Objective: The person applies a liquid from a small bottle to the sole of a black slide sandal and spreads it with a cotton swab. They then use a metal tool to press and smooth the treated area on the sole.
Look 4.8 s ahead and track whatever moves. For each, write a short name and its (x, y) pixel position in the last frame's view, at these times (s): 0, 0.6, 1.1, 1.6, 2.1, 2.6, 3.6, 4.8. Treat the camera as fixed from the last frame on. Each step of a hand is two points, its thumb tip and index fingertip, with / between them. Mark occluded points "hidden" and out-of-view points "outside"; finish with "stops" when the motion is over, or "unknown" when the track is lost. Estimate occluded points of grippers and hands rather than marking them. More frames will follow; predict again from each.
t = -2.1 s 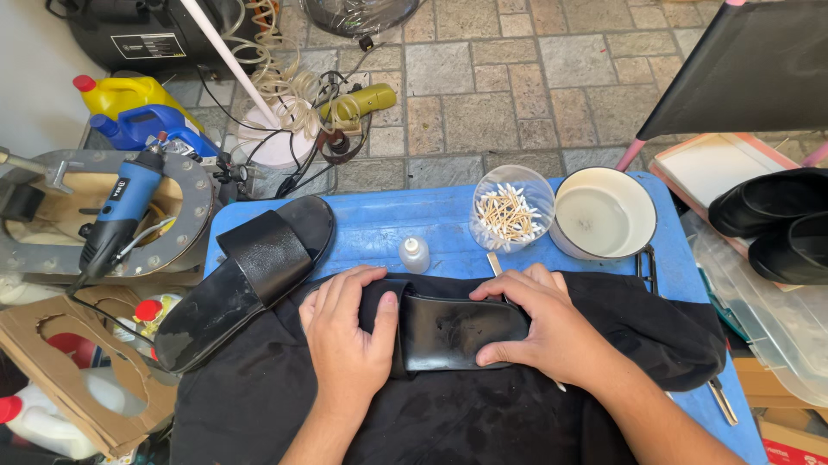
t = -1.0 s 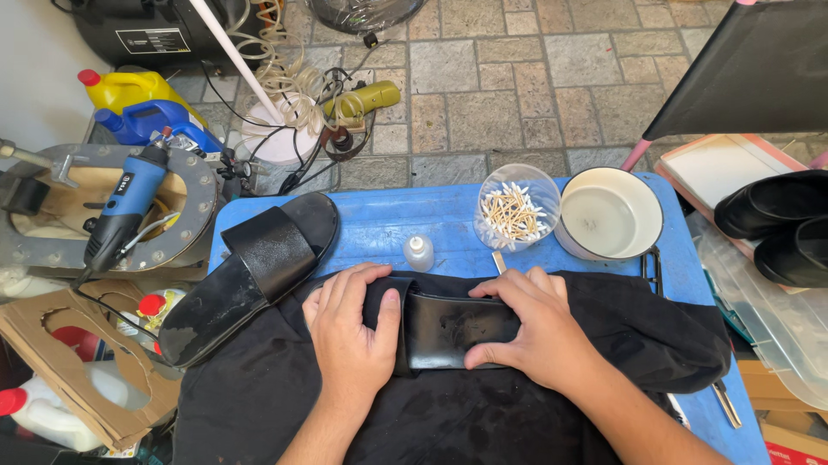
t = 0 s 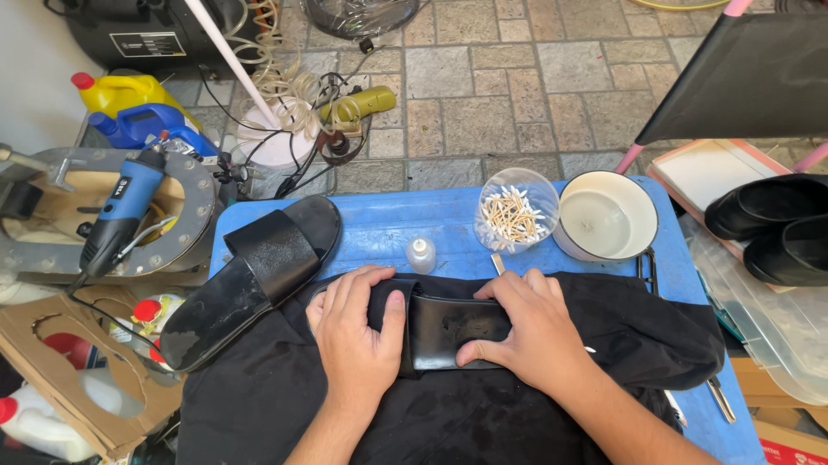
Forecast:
black slide sandal: (424, 331) (425, 332) (427, 336) (430, 346) (427, 345) (423, 346) (415, 347) (416, 349)
left hand: (400, 296)/(390, 276) (401, 296)/(391, 274) (401, 297)/(391, 278) (405, 315)/(392, 299) (395, 316)/(387, 296) (387, 316)/(386, 294) stops
right hand: (460, 362)/(481, 296) (465, 369)/(479, 300) (466, 362)/(483, 299) (469, 346)/(490, 304) (464, 357)/(486, 308) (461, 355)/(483, 313) (479, 363)/(476, 315) (496, 366)/(475, 310)

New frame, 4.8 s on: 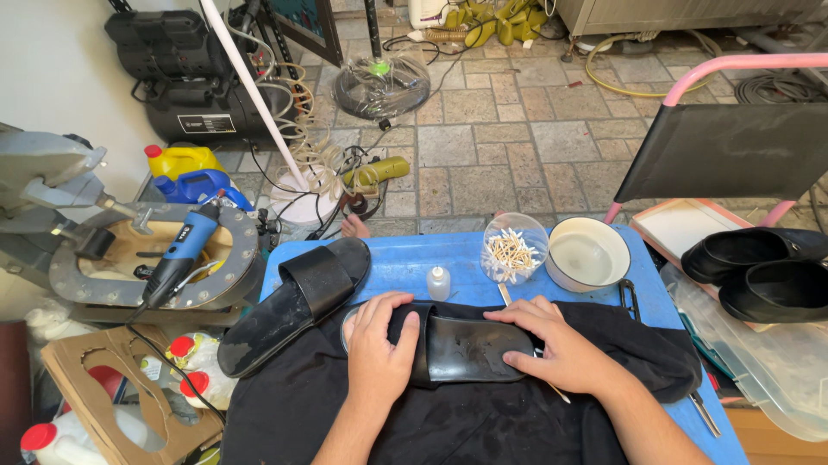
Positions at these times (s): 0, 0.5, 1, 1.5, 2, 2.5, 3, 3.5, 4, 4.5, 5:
left hand: (415, 316)/(410, 300) (415, 318)/(411, 301) (413, 319)/(410, 304) (415, 319)/(410, 304) (416, 317)/(411, 304) (413, 318)/(410, 303) (415, 316)/(411, 302) (477, 386)/(477, 355) (482, 390)/(473, 368) (483, 390)/(476, 368) (484, 391)/(475, 358)
right hand: (507, 364)/(487, 317) (493, 358)/(487, 320) (498, 372)/(486, 326) (496, 381)/(479, 321) (485, 370)/(479, 326) (484, 364)/(479, 323) (466, 340)/(493, 326) (511, 361)/(481, 320) (512, 358)/(481, 320) (512, 359)/(482, 322) (497, 361)/(484, 322)

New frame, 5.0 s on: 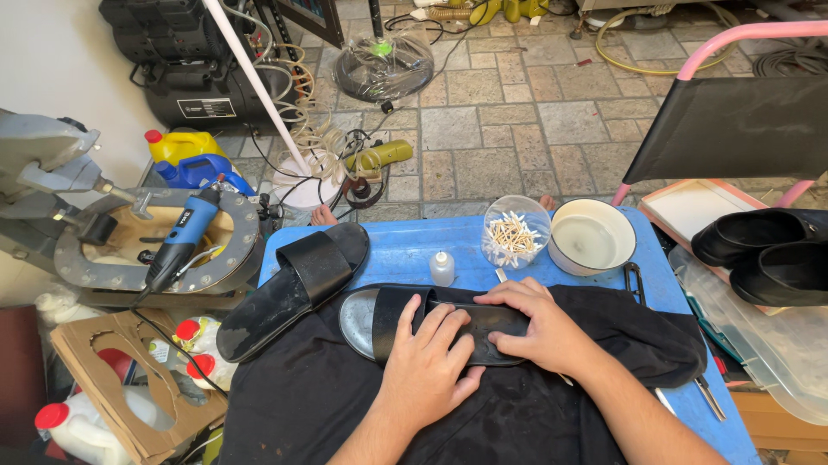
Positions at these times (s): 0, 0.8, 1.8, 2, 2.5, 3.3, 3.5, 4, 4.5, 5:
left hand: (480, 373)/(471, 340) (431, 322)/(405, 286) (429, 320)/(405, 286) (430, 319)/(404, 284) (433, 317)/(408, 283) (434, 316)/(407, 283) (432, 320)/(408, 286) (504, 376)/(500, 327) (490, 377)/(490, 330) (490, 373)/(494, 359)
right hand: (494, 343)/(481, 305) (490, 350)/(477, 309) (499, 365)/(474, 306) (486, 360)/(474, 306) (482, 360)/(480, 308) (454, 342)/(486, 310) (478, 350)/(480, 312) (521, 344)/(493, 303) (545, 341)/(534, 309) (524, 378)/(514, 353)

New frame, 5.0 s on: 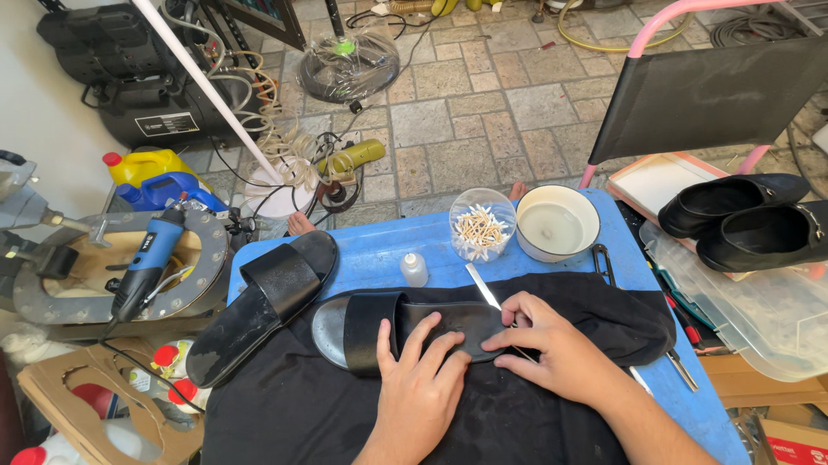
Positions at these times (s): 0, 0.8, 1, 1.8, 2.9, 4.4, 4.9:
right hand: (499, 372)/(487, 348) (502, 369)/(496, 350) (517, 357)/(496, 346) (523, 337)/(513, 323) (523, 342)/(513, 329) stops

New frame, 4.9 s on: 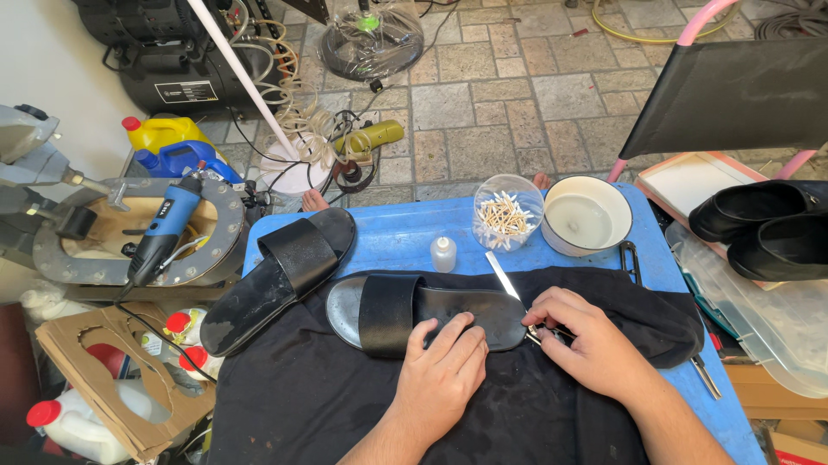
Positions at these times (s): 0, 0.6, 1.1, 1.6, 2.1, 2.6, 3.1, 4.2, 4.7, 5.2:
left hand: (483, 356)/(483, 343) (466, 347)/(456, 339) (488, 359)/(490, 347) (442, 335)/(425, 316) (424, 320)/(402, 282) stops
right hand: (540, 339)/(531, 325) (539, 339)/(530, 326) (536, 340)/(530, 328) (502, 369)/(488, 341) (498, 363)/(482, 333) (497, 364)/(495, 347) (495, 367)/(512, 359) (498, 363)/(495, 338) (515, 371)/(500, 351) (491, 380)/(472, 331)

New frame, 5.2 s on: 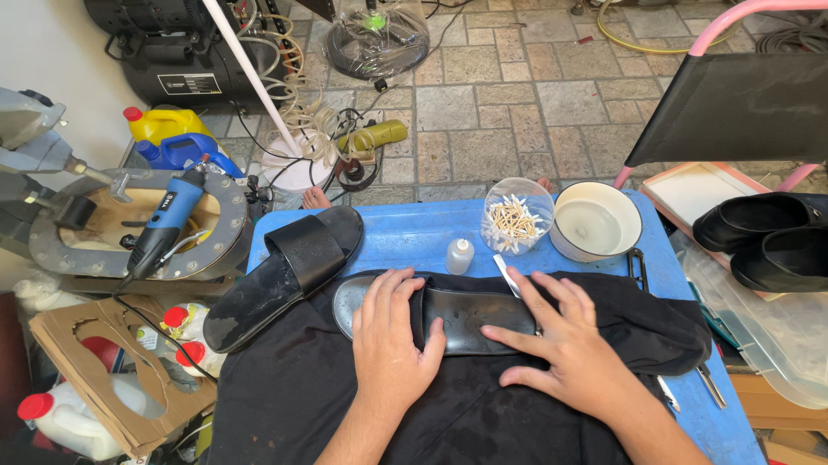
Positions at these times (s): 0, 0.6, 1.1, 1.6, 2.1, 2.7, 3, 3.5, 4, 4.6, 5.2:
left hand: (438, 325)/(417, 282) (430, 329)/(421, 279) (432, 329)/(423, 280) (429, 331)/(422, 281) (430, 333)/(423, 282) (430, 333)/(422, 282) (430, 334)/(422, 283) (431, 334)/(424, 283) (431, 334)/(422, 283) (431, 335)/(424, 283) (422, 338)/(424, 289)
right hand: (502, 383)/(484, 333) (499, 388)/(479, 326) (483, 381)/(467, 319) (476, 380)/(466, 316) (475, 379)/(469, 318) (486, 387)/(475, 320) (482, 377)/(475, 316) (486, 385)/(476, 319) (496, 391)/(477, 322) (480, 383)/(469, 317) (506, 355)/(509, 299)

